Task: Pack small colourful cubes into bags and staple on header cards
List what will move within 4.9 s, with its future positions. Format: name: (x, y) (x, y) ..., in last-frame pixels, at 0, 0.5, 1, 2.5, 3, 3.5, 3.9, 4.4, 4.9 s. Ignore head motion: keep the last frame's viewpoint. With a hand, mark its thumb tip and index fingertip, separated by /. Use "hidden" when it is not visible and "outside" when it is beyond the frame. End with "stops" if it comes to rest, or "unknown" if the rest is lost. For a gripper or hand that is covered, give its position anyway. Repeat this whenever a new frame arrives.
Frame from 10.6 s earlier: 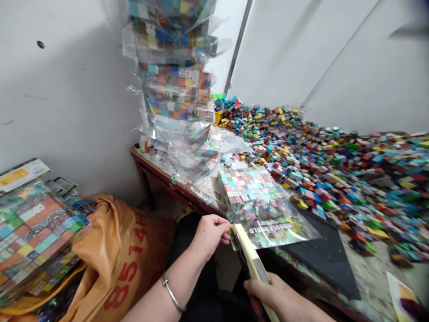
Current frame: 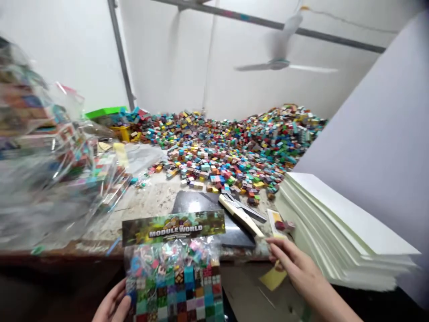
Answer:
white and orange sticker label: (277, 222) (277, 222) (277, 222) (275, 247) (276, 256) (307, 281) (290, 288) (260, 300) (222, 317)
yellow sticker backing paper: (273, 276) (273, 276) (273, 276) (277, 285) (276, 294) (275, 293) (270, 311) hidden hidden
right hand: (272, 244)/(266, 242) (291, 259)/(280, 249) (270, 254)/(270, 235) (286, 278)/(270, 265) (285, 279)/(273, 277) (319, 271)/(313, 275) unknown

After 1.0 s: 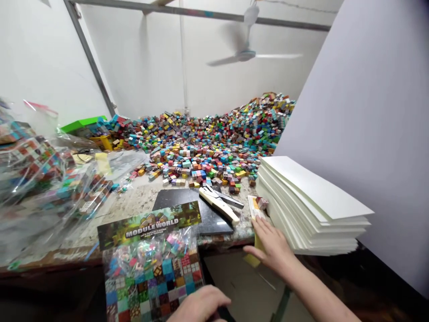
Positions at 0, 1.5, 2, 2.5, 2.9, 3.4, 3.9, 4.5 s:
white and orange sticker label: (255, 207) (246, 227) (244, 234) (271, 252) (250, 260) (215, 272) (178, 290) outside
yellow sticker backing paper: (255, 250) (249, 262) (246, 269) (245, 268) (243, 285) hidden hidden hidden
right hand: (250, 236)/(251, 219) (257, 254)/(243, 244) (254, 254)/(244, 254) (283, 242)/(280, 247) unknown

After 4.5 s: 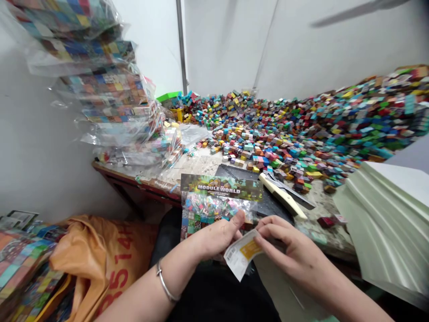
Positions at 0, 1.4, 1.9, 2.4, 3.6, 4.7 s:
bag of cubes with dark Module World header: (214, 210) (214, 210) (214, 210) (214, 210) (220, 227) (221, 228)
white and orange sticker label: (244, 252) hidden hidden (220, 199) (258, 191) hidden

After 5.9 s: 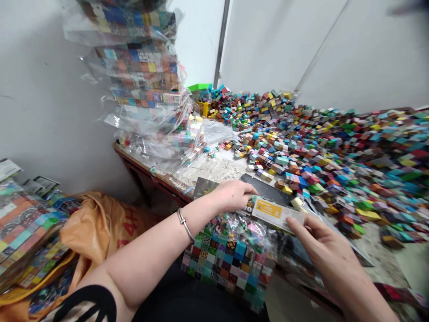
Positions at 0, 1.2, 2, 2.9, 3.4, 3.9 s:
bag of cubes with dark Module World header: (231, 246) (233, 246) (236, 244) hidden hidden outside
left hand: (252, 196)/(259, 197) (259, 203)/(258, 202) (260, 204)/(258, 202) unknown
right hand: (288, 220)/(296, 235) (284, 218)/(296, 231) (295, 222)/(285, 222) unknown

